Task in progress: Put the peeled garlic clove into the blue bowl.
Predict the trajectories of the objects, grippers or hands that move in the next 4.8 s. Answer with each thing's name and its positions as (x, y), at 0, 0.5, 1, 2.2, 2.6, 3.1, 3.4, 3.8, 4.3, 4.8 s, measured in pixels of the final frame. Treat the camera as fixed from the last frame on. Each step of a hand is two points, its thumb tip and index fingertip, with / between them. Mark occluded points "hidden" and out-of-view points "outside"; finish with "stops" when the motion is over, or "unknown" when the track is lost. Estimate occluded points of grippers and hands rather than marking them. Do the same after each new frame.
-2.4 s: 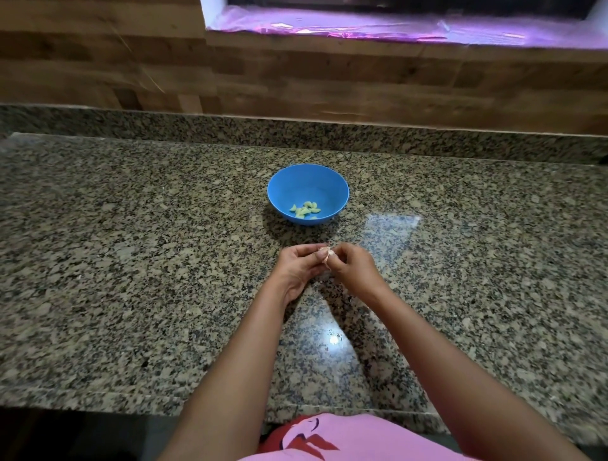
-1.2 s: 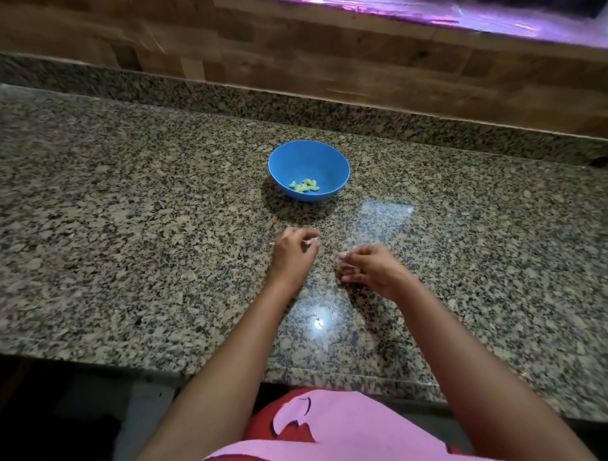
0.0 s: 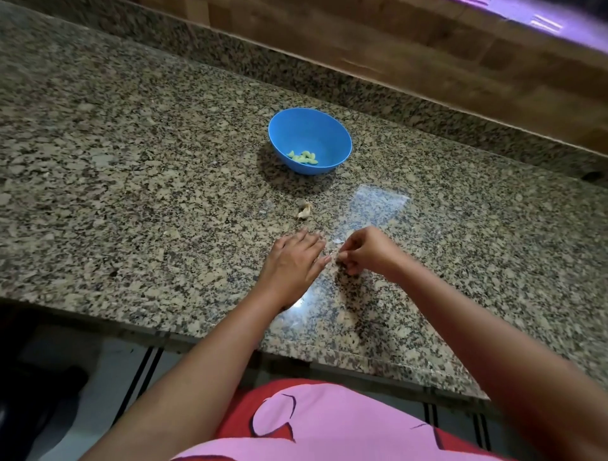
small garlic clove: (339, 260) (335, 260) (332, 257) (345, 229) (344, 235) (338, 238) (342, 235) (343, 235) (349, 232) (335, 233)
left hand: (327, 256)/(325, 235) (330, 261)/(325, 233) (328, 256)/(327, 236) (346, 222)/(348, 237) (344, 229)/(345, 237) (338, 230)/(331, 239) (340, 227)/(333, 234) (340, 237)/(336, 235) (333, 238)/(329, 239) (331, 232)/(329, 233)
right hand: (341, 257)/(340, 258) (336, 252)/(338, 252) (337, 254)/(335, 257) (342, 229)/(340, 248) (342, 240)/(343, 250) (340, 242)/(332, 244) (340, 240)/(336, 238) (343, 242)/(340, 241) (348, 236)/(345, 235) (336, 238)/(335, 236)

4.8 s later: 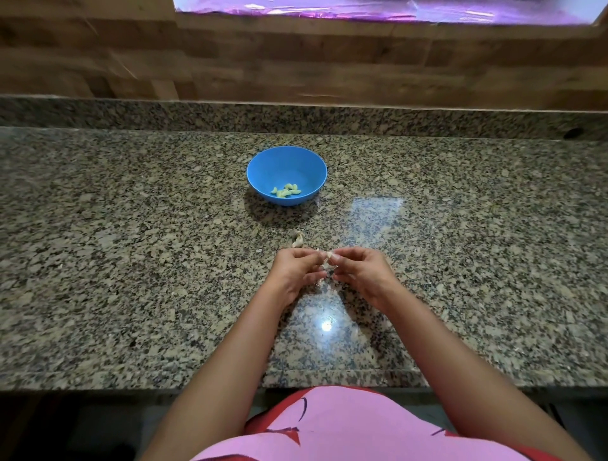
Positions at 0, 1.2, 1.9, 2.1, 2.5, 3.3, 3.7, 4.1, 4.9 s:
right hand: (330, 259)/(329, 257) (336, 251)/(335, 250) (335, 266)/(330, 259) (331, 258)/(328, 256) (337, 259)/(330, 256) (329, 247)/(330, 258) (337, 245)/(335, 254) (335, 248)/(330, 249) (340, 252)/(335, 248)

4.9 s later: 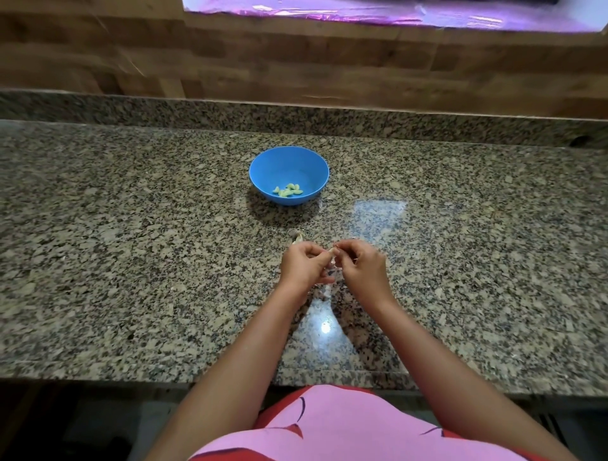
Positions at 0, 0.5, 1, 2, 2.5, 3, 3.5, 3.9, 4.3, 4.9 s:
small garlic clove: (333, 252) (333, 251) (333, 252) (331, 250) (314, 248) (287, 245) (278, 242) stops
bunch of thin garlic skins: (327, 272) (327, 272) (327, 272) (327, 272) (327, 272) (327, 272) (326, 270) (370, 246) (399, 237) (378, 271)
left hand: (332, 253)/(328, 256) (317, 258)/(315, 259) (325, 253)/(325, 251) (328, 250)/(329, 250) (313, 246)/(311, 247) (286, 245)/(290, 241) (297, 260)/(301, 255) (356, 278)/(341, 244) (369, 252)/(364, 230) (321, 285)/(325, 277)
right hand: (339, 252)/(334, 248) (337, 253)/(334, 252) (333, 255)/(326, 250) (334, 254)/(335, 241) (328, 253)/(338, 245) (320, 276)/(341, 243) (331, 287)/(316, 273) (363, 259)/(360, 253) (378, 257)/(379, 248) (341, 273)/(342, 266)

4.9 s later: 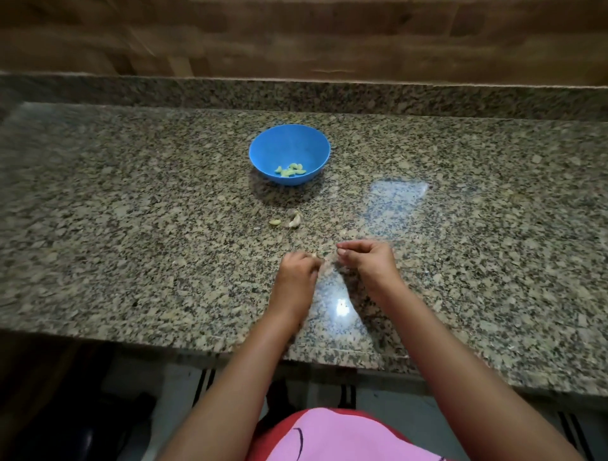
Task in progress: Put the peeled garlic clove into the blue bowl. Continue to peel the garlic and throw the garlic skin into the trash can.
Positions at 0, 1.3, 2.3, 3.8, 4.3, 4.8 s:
small garlic clove: (275, 222) hidden hidden hidden (276, 220) (280, 163)
bunch of thin garlic skins: (339, 249) outside outside hidden hidden hidden
left hand: (316, 264)/(320, 257) outside outside/(6, 444) (220, 217)/(224, 218) (279, 220)/(277, 214) (284, 160)/(276, 154)
right hand: (337, 254)/(336, 247) outside outside (267, 214)/(258, 218) (316, 199)/(308, 200) (320, 191)/(312, 190)

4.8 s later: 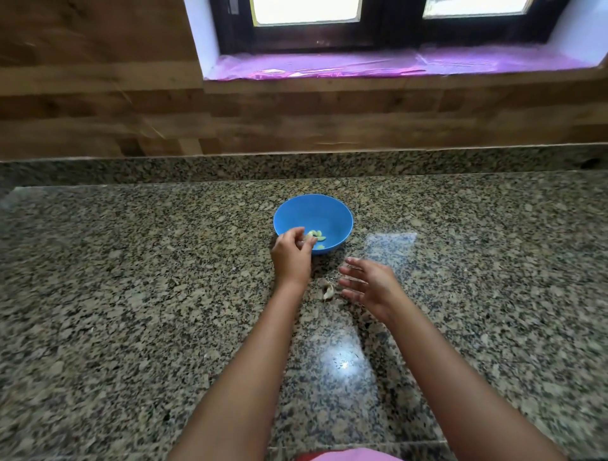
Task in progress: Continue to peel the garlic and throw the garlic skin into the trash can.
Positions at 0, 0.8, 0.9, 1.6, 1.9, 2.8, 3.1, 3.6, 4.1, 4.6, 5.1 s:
garlic clove with papery husk: (329, 292) (322, 288) (325, 285) (332, 276) (331, 280) (336, 281) (334, 284) (334, 285) (334, 283) (327, 282) (306, 274)
garlic husk with dry stem: hidden hidden hidden hidden hidden hidden (332, 293) (322, 296) (319, 295) (316, 294) (314, 294)
left hand: (312, 234)/(301, 228) (321, 285)/(318, 276) (326, 286)/(326, 278) (328, 279)/(332, 270) (327, 274)/(330, 274) (334, 279)/(339, 272) (331, 284)/(335, 276) (323, 289)/(324, 281) (320, 283)/(313, 270) (325, 280)/(326, 274) (308, 272)/(307, 266)
right hand: (351, 261)/(343, 261) (319, 289)/(328, 290) (323, 289)/(326, 289) (337, 281)/(334, 282) (334, 283)/(333, 282) (331, 279)/(333, 286) (332, 281)/(332, 289) (334, 290)/(333, 290) (335, 287)/(336, 287) (336, 287)/(334, 285) (325, 281)/(329, 284)

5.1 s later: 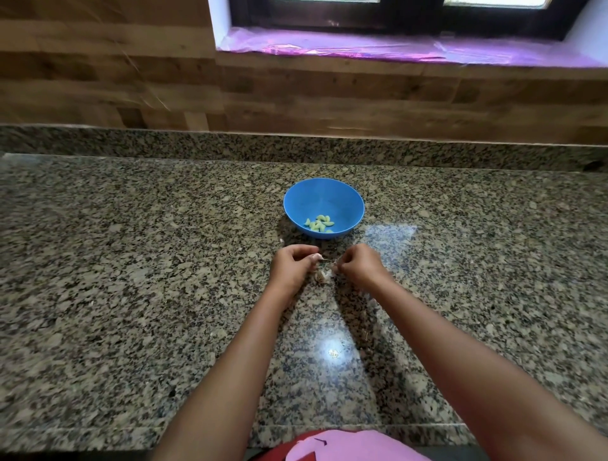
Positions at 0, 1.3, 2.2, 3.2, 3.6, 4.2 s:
garlic clove with papery husk: (317, 258) (331, 260) (317, 254) (356, 278) (366, 286) (385, 318)
left hand: (319, 256)/(317, 250) (325, 261)/(328, 256) (315, 255)/(315, 249) (354, 281)/(355, 274) (365, 289)/(365, 284) (368, 324)/(359, 288)
right hand: (335, 266)/(338, 269) (338, 262)/(333, 265) (340, 264)/(337, 264) (357, 284)/(353, 288) (366, 293)/(367, 292) (385, 309)/(388, 306)

